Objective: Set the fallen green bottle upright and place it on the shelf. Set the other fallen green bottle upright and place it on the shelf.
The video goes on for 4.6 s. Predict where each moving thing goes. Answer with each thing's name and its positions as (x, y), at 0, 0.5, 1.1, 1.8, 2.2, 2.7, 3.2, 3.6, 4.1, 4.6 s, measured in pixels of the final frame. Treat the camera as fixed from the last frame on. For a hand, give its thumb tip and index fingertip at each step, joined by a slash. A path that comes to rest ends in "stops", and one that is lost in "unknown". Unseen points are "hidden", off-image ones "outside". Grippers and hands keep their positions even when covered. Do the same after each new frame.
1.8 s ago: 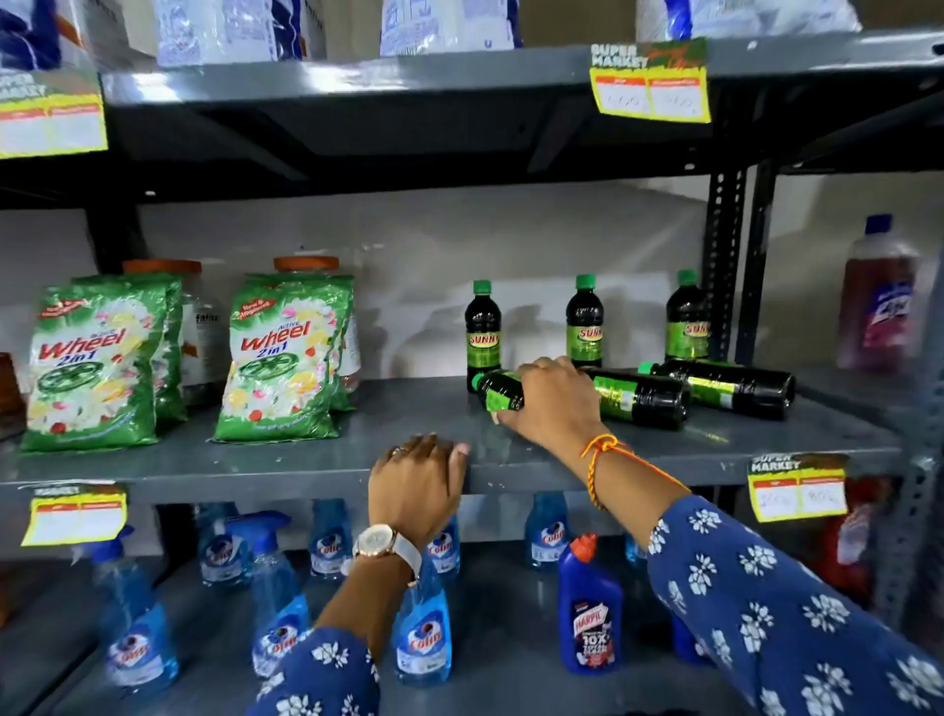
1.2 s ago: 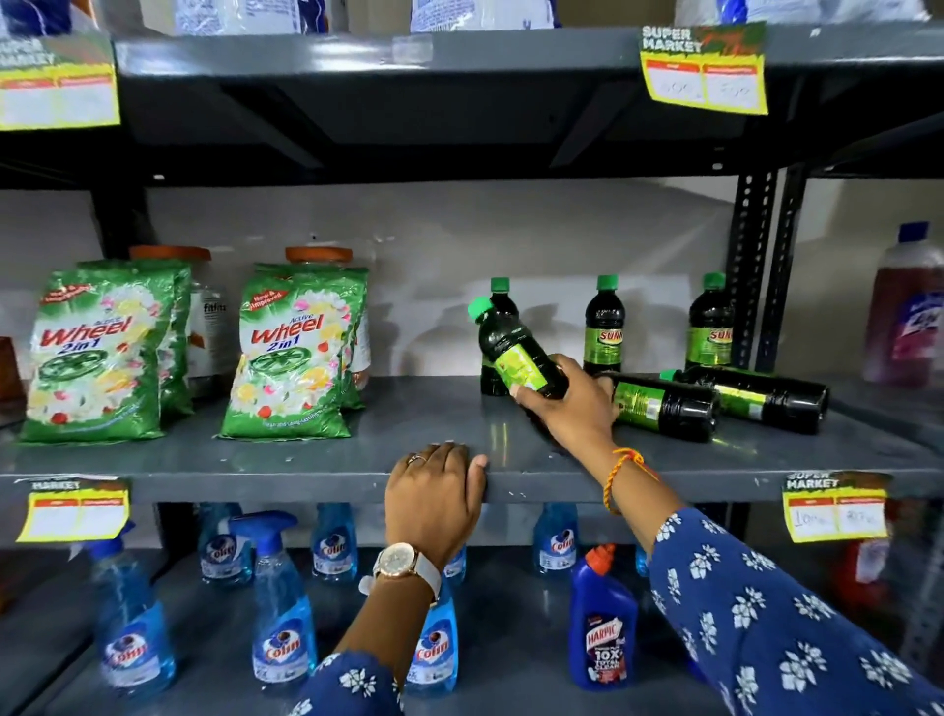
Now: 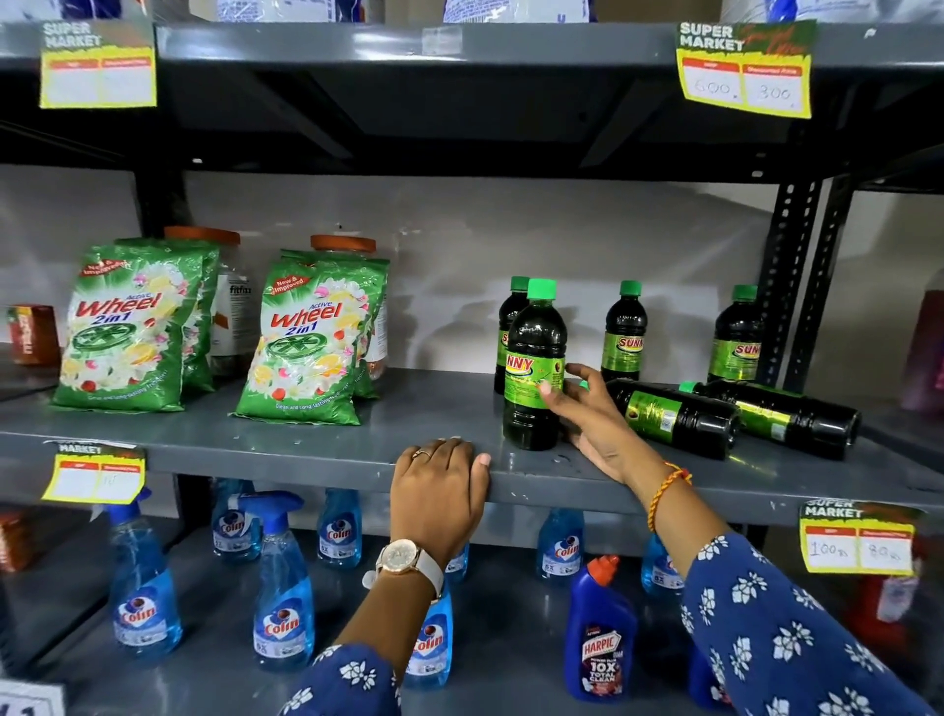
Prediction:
dark Sunny bottle with green cap and label: (665, 415) (665, 415) (665, 415) (665, 415) (665, 408) (689, 373) (684, 373) (679, 370) (689, 372) (750, 395)
left hand: (479, 455)/(469, 464) (479, 454)/(471, 462) (477, 454)/(470, 466) (490, 450)/(476, 428) (652, 454)/(632, 473) (648, 454)/(632, 475) (645, 454)/(629, 476) stops
right hand: (537, 394)/(558, 372) (524, 418)/(531, 390) (526, 426)/(533, 401) (569, 408)/(592, 378) (630, 427)/(662, 385) (654, 372)/(658, 365) (637, 411)/(681, 378) (640, 411)/(662, 388) (646, 410)/(657, 397) (685, 434)/(685, 415)

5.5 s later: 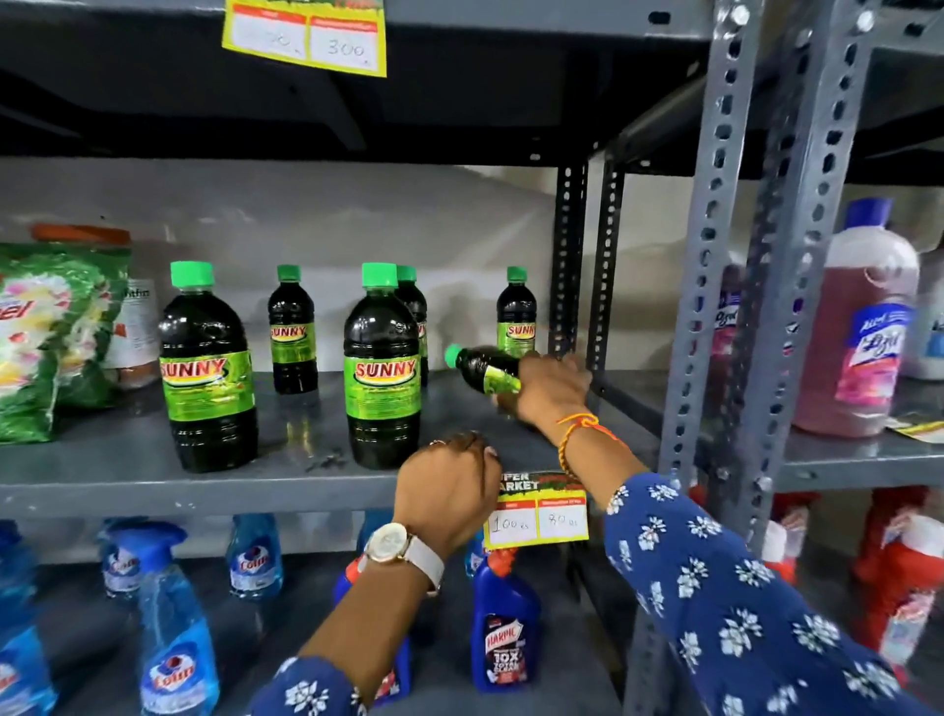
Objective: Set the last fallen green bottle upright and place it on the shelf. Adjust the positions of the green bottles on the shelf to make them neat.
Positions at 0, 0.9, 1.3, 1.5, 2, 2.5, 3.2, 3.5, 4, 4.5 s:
dark Sunny bottle with green cap and label: (512, 378) (525, 355) (519, 354) (518, 355) (532, 364) (506, 360) (537, 372) stops
left hand: (486, 450)/(474, 475) (487, 451)/(479, 475) (488, 449)/(478, 476) (487, 449)/(478, 476) (485, 449)/(476, 473) (457, 433)/(457, 438) (263, 422)/(153, 379) (258, 424)/(160, 387) (266, 422)/(149, 378) (401, 408)/(307, 363)
right hand: (495, 396)/(523, 369) (523, 385)/(528, 371) (526, 389)/(521, 373) (515, 395)/(525, 373) (531, 411)/(535, 389) (507, 406)/(511, 375) (336, 442)/(412, 398) (337, 439)/(410, 403) (323, 441)/(414, 390) (513, 409)/(579, 373)

